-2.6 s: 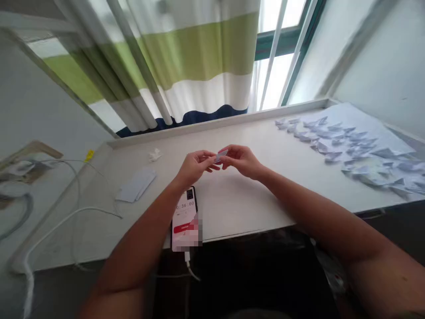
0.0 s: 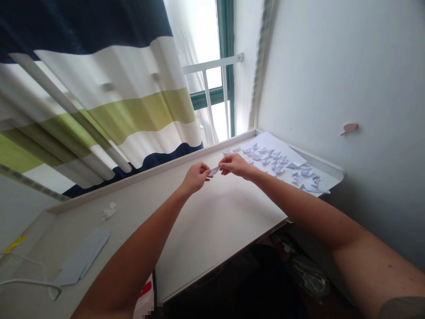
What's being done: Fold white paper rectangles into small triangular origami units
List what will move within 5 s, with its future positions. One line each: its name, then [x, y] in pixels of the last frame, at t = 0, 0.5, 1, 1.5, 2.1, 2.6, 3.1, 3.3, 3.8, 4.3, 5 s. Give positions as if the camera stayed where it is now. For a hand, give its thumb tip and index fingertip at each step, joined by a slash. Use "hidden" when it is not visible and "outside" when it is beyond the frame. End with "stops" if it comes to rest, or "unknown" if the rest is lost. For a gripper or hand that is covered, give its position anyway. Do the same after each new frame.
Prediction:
small folded white origami unit: [214, 171] [246, 145] [246, 144] hidden hidden hidden hidden hidden hidden hidden hidden
white paper rectangle: [83, 257] [83, 257] [83, 257] [83, 257] [83, 257] [81, 263] [77, 267] [86, 240] [165, 192] [169, 201] [171, 206]
left hand: [215, 170]/[209, 172] [246, 150]/[242, 147] [241, 143]/[240, 143] [121, 209]/[123, 208] [75, 287]/[80, 271] [62, 296]/[73, 294] [65, 280]/[68, 268] [70, 249]/[81, 246] [159, 194]/[163, 192] [163, 204]/[166, 196] [171, 209]/[170, 198]
right hand: [216, 168]/[219, 167] [245, 145]/[250, 143] [248, 144]/[251, 141] [143, 214]/[140, 216] [79, 285]/[86, 275] [81, 283]/[91, 279] [67, 260]/[72, 260] [68, 234]/[71, 225] [164, 192]/[169, 187] [166, 203]/[168, 191] [166, 205]/[171, 207]

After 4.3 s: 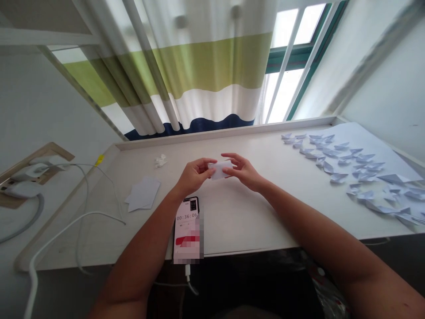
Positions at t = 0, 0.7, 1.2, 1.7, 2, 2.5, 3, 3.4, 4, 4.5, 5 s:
white paper rectangle: [220, 169] [222, 175] [225, 177] [223, 177] [219, 178] [219, 179] [223, 179] [221, 176] [220, 173] [219, 171] [224, 175]
left hand: [217, 171]/[218, 163] [225, 178]/[223, 167] [224, 174]/[223, 174] [222, 176]/[217, 177] [217, 177]/[213, 180] [217, 178]/[215, 182] [221, 179]/[218, 180] [221, 175]/[218, 178] [221, 175]/[215, 182] [221, 174]/[217, 180] [217, 170]/[221, 170]
right hand: [222, 170]/[221, 159] [221, 173]/[222, 176] [223, 171]/[227, 175] [222, 163]/[225, 172] [220, 166]/[224, 175] [223, 169]/[226, 180] [224, 167]/[226, 174] [223, 169]/[226, 180] [223, 169]/[227, 182] [223, 170]/[224, 178] [228, 168]/[225, 170]

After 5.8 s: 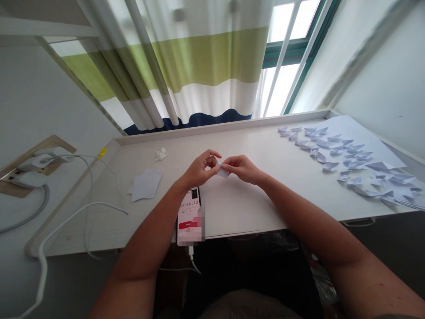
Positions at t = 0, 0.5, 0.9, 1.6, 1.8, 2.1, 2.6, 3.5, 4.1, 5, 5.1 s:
white paper rectangle: [222, 169] [225, 170] [222, 161] [220, 160] [221, 162] [223, 161] [221, 163] [223, 165] [221, 161] [224, 167] [224, 168]
left hand: [222, 169]/[221, 159] [227, 170]/[222, 176] [226, 165]/[222, 173] [225, 160]/[221, 168] [224, 162]/[219, 169] [222, 161]/[220, 158] [222, 162]/[220, 159] [226, 164]/[221, 167] [222, 159]/[218, 160] [227, 168]/[222, 168] [227, 168]/[221, 168]
right hand: [220, 166]/[220, 169] [220, 162]/[229, 171] [225, 156]/[228, 170] [221, 158]/[230, 175] [222, 159]/[224, 168] [224, 159]/[223, 157] [223, 162]/[220, 158] [221, 161]/[223, 165] [222, 164]/[218, 160] [221, 165]/[221, 167] [221, 165]/[221, 167]

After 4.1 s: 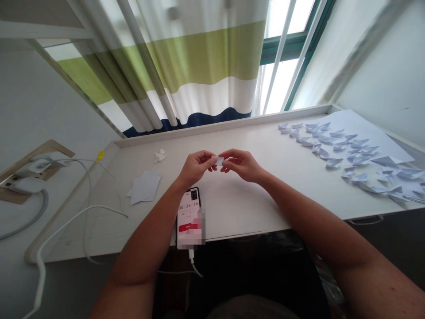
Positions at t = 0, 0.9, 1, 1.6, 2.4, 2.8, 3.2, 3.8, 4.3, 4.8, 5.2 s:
left hand: [221, 159]/[217, 160] [226, 167]/[221, 168] [226, 168]/[220, 168] [222, 161]/[218, 160] [224, 158]/[224, 156] [224, 158]/[223, 158] [227, 163]/[226, 162] [225, 162]/[220, 166] [221, 158]/[220, 161] [220, 159]/[218, 163] [223, 161]/[221, 162]
right hand: [220, 164]/[217, 159] [219, 165]/[220, 167] [219, 165]/[220, 167] [221, 161]/[221, 165] [221, 159]/[219, 159] [219, 159]/[221, 160] [220, 159]/[226, 156] [220, 159]/[223, 154] [217, 165]/[220, 162] [222, 156]/[220, 159] [219, 162]/[223, 167]

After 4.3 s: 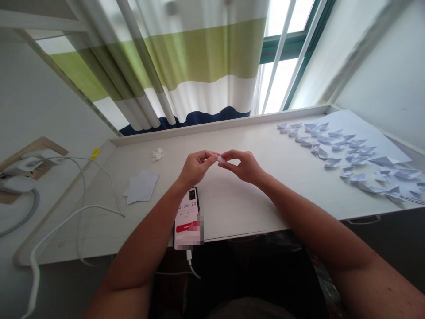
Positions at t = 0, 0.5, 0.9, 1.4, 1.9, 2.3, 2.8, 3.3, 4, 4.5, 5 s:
left hand: [220, 157]/[219, 160] [219, 159]/[217, 162] [223, 160]/[220, 161] [221, 160]/[219, 161] [220, 161]/[217, 156] [222, 160]/[216, 151] [226, 162]/[226, 156] [225, 161]/[224, 157] [218, 157]/[213, 160] [225, 163]/[224, 162] [223, 163]/[221, 164]
right hand: [216, 165]/[219, 161] [221, 155]/[219, 159] [218, 161]/[222, 166] [220, 159]/[220, 162] [223, 156]/[224, 157] [223, 155]/[224, 156] [219, 162]/[219, 159] [222, 158]/[221, 156] [216, 166]/[219, 153] [220, 159]/[224, 160] [220, 158]/[224, 162]

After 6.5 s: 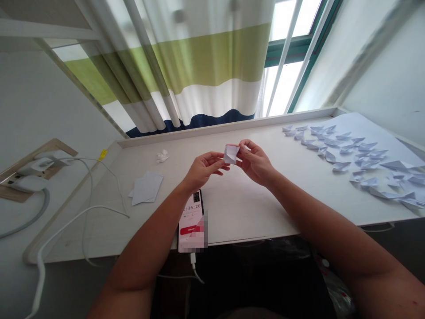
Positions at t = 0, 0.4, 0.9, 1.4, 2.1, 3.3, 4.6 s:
white paper rectangle: [231, 154] [229, 154] [227, 161] [225, 162] stops
left hand: [228, 162]/[226, 158] [225, 162]/[224, 158] [229, 165]/[219, 162] [226, 163]/[220, 150] [222, 155]/[221, 160] [229, 164]/[223, 163] [227, 161]/[222, 159]
right hand: [239, 145]/[240, 149] [239, 144]/[240, 150] [228, 156]/[230, 150] [228, 156]/[230, 156] [226, 157]/[233, 154] [226, 161]/[225, 165] [224, 160]/[225, 158]

